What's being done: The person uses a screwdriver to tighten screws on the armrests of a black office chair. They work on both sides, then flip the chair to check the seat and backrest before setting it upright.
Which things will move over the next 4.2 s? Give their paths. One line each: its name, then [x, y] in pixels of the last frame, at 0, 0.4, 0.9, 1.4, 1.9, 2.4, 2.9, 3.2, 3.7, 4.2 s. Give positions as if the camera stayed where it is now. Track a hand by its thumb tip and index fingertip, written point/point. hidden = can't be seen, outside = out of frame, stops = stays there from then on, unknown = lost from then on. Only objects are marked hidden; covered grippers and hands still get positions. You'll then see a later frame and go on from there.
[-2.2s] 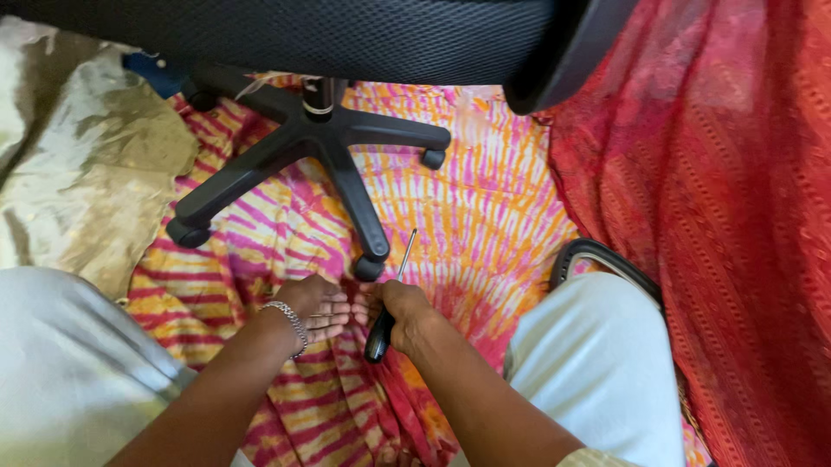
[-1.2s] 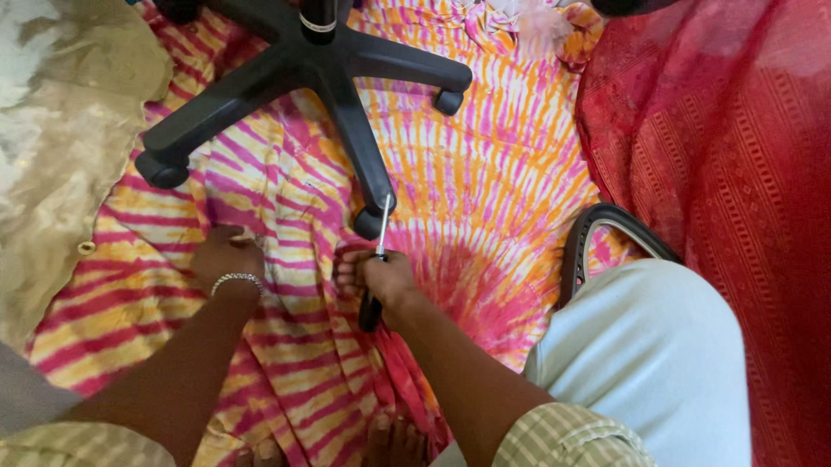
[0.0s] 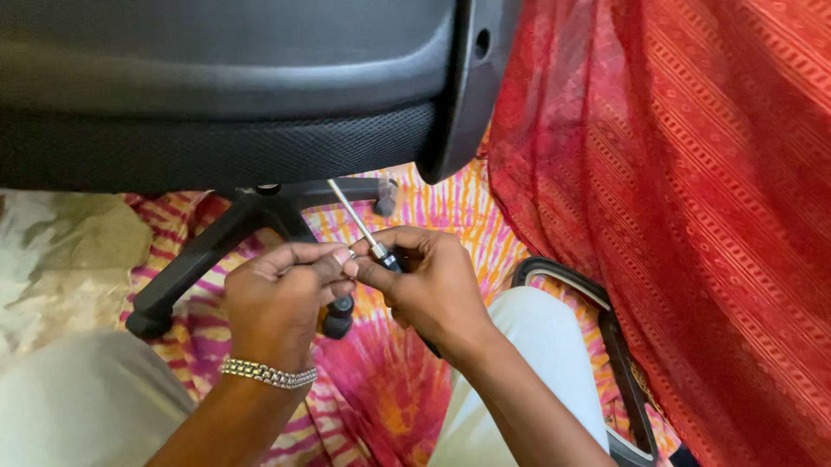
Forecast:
black-handled screwdriver: [387, 262] [511, 226] [596, 128] [597, 102] [619, 80] [593, 78] [600, 44] [616, 23] [596, 62] [627, 92]
small metal screw: [352, 256] [425, 191] [532, 96] [538, 63] [557, 29] [530, 22] [523, 26] [526, 20] [532, 11] [537, 2]
left hand: [338, 251]/[344, 250] [418, 211]/[426, 206] [433, 26]/[468, 121] outside/[549, 68] outside/[572, 34] [536, 25]/[544, 61] [505, 68]/[495, 73] [502, 71]/[492, 81] [511, 58]/[503, 80] [513, 29]/[496, 64]
right hand: [351, 263]/[356, 262] [448, 218]/[444, 214] [546, 98]/[545, 101] [554, 63]/[554, 69] [583, 30]/[577, 35] [556, 25]/[552, 38] [552, 29]/[554, 35] [559, 19]/[558, 24] [528, 31]/[549, 60] [628, 119]/[650, 88]

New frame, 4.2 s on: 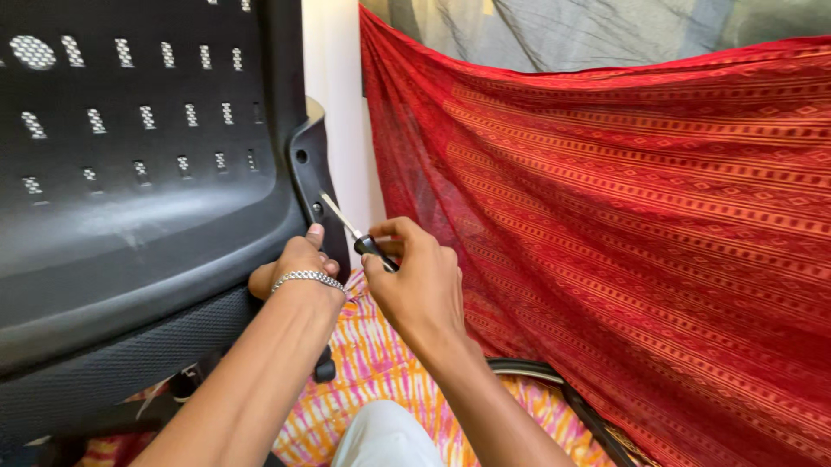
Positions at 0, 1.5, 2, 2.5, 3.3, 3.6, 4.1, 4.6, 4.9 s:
left hand: [312, 224]/[310, 246] [314, 222]/[311, 250] [313, 227]/[312, 252] [316, 225]/[310, 247] [316, 227]/[311, 252] [318, 225]/[312, 254] [312, 224]/[309, 246] [251, 209]/[300, 234] [256, 212]/[317, 243]
right hand: [371, 258]/[381, 235] [366, 258]/[377, 244] [372, 245]/[383, 225] [394, 246]/[407, 224] [376, 229]/[406, 237] [367, 256]/[404, 217] [349, 273]/[388, 238] [363, 245]/[379, 232] [374, 222]/[382, 242]

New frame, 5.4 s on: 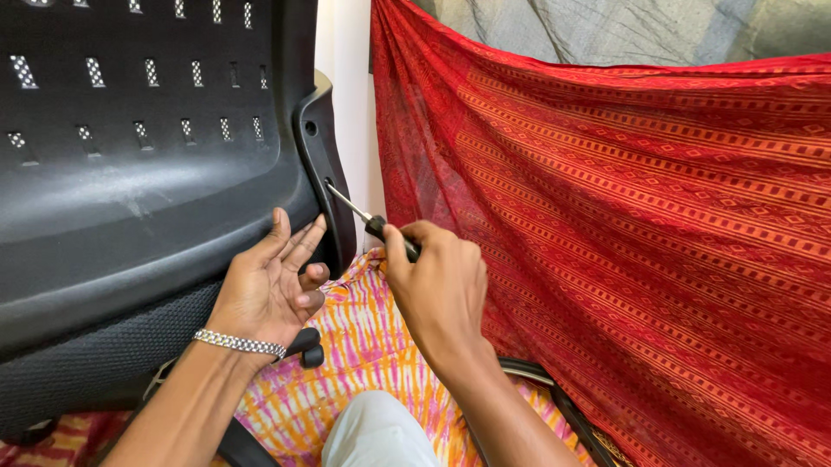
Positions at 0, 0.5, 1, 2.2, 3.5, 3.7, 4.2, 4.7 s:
black-handled screwdriver: [375, 224] [374, 221] [367, 223] [367, 222] [367, 223] [363, 222] [353, 231] [348, 245]
left hand: [279, 209]/[321, 221] [294, 221]/[322, 224] [293, 226]/[325, 226] [296, 233]/[325, 227] [299, 152]/[291, 112] [301, 144]/[304, 100] [311, 182]/[295, 109] [311, 186]/[299, 117]
right hand: [391, 230]/[405, 241] [385, 240]/[399, 226] [362, 235]/[385, 223] [375, 220]/[386, 214] [377, 234]/[380, 225] [369, 234]/[375, 226] [363, 257]/[375, 252] [354, 245]/[356, 260]

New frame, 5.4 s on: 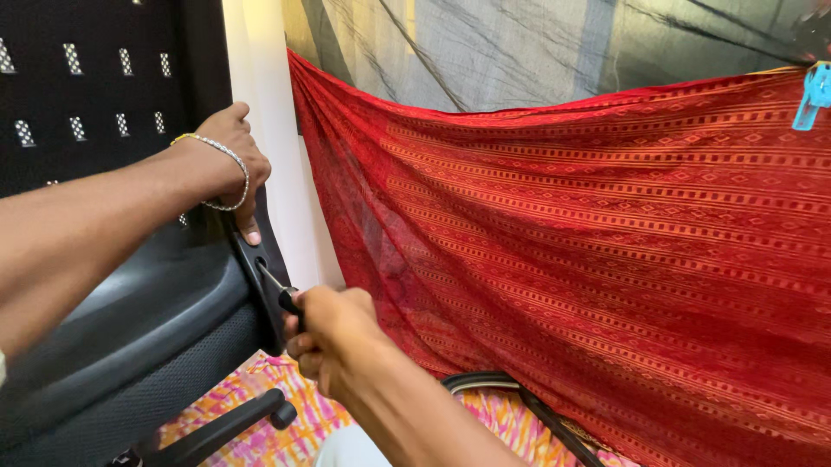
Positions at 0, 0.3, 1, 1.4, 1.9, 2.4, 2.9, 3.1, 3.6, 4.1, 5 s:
black-handled screwdriver: [288, 298] [302, 301] [293, 300] [308, 301] [298, 295] [300, 291] [296, 296] [296, 305] [305, 291] [304, 304] [308, 303]
left hand: [243, 254]/[226, 195] [247, 248]/[231, 192] [250, 255]/[235, 199] [248, 250]/[233, 193] [252, 252]/[238, 200] [236, 267]/[233, 192] [237, 263]/[288, 166] [234, 271]/[272, 179] [237, 266]/[261, 173] stops
right hand: [295, 295]/[293, 317] [300, 296]/[306, 311] [284, 299]/[286, 307] [315, 314]/[327, 300] [311, 293]/[305, 307] [310, 301]/[323, 286] [303, 307]/[315, 310] [312, 312]/[307, 329] [311, 298]/[316, 295] [307, 333]/[313, 332] [311, 292]/[290, 308]

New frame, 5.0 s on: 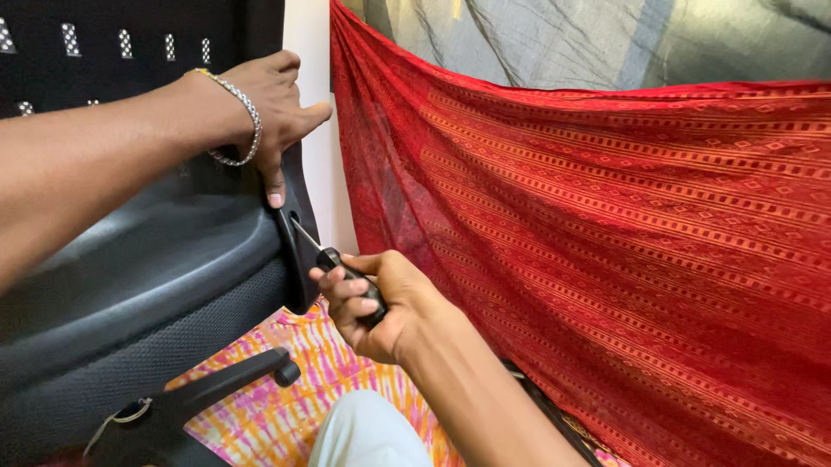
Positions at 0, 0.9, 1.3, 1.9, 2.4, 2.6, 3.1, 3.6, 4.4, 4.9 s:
black-handled screwdriver: [332, 262] [332, 259] [339, 251] [336, 258] [326, 255] [332, 261] [340, 257] [334, 266] [331, 263] [344, 249]
right hand: [336, 251]/[314, 265] [323, 265]/[329, 274] [353, 256]/[362, 256] [342, 247]/[340, 261] [327, 270]/[345, 276] [354, 256]/[340, 271] [346, 267]/[359, 255] [341, 258]/[338, 269] [335, 281]/[349, 282] [355, 253]/[364, 251]

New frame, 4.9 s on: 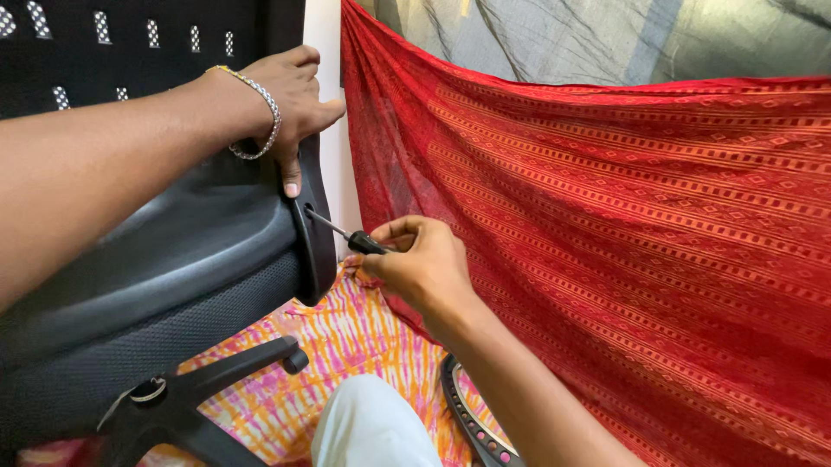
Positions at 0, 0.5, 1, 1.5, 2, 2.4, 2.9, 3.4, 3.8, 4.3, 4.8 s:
black-handled screwdriver: [358, 241] [352, 260] [371, 245] [346, 222] [345, 238] [334, 255] [364, 393] [441, 393] [501, 403] [590, 460] [581, 461]
black office chair: [156, 244] [156, 244] [83, 227] [57, 244] [80, 239] [123, 267] [210, 301] [210, 301] hidden hidden hidden
black loop armrest with silver trim: [487, 415] [487, 415] [487, 415] [487, 415] [487, 415] [487, 415] [487, 415] [487, 415] [487, 415] [537, 356] [565, 354]
left hand: [282, 200]/[301, 118] [281, 201]/[305, 120] [314, 228]/[283, 147] [289, 250]/[260, 184] [291, 252]/[262, 192] [280, 272]/[250, 215] [360, 425]/[358, 396] [434, 408]/[433, 394] [495, 413]/[500, 410] [567, 454]/[568, 406] [546, 429]/[524, 405]
right hand: [370, 244]/[378, 244] [358, 252]/[340, 265] [339, 259]/[349, 273] [300, 237]/[316, 250] [294, 239]/[315, 259] [284, 253]/[306, 254] [347, 402]/[344, 412] [429, 397]/[419, 402] [492, 400]/[485, 404] [573, 442]/[582, 441] [565, 448]/[566, 446]

